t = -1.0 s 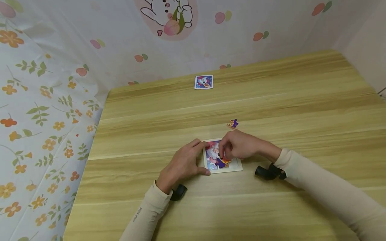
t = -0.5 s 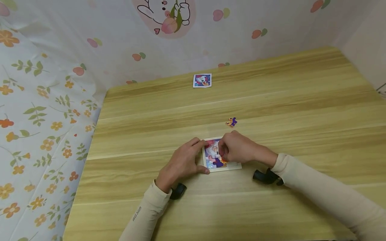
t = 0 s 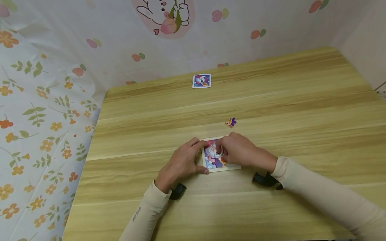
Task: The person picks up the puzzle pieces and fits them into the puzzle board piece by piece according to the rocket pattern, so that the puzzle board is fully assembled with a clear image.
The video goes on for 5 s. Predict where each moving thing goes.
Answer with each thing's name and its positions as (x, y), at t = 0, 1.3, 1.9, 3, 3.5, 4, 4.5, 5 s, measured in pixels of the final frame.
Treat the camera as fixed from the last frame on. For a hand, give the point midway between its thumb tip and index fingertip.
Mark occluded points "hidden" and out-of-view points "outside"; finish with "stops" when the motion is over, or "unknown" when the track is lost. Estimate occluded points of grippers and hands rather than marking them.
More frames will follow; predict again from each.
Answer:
purple and orange puzzle piece: (231, 123) (231, 123) (231, 123) (232, 122) (231, 122) (229, 122) (230, 127) (229, 149)
right hand: (223, 157) (222, 159) (226, 160) (236, 123) (235, 122) (233, 118) (233, 123) (232, 143)

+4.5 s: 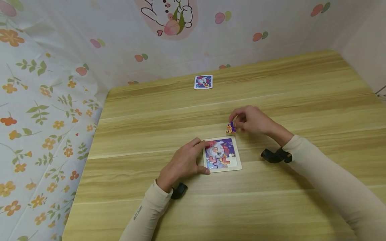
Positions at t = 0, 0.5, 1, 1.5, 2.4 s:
purple and orange puzzle piece: (231, 128) (230, 150) (233, 161) stops
right hand: (235, 124) (234, 144) (234, 156) stops

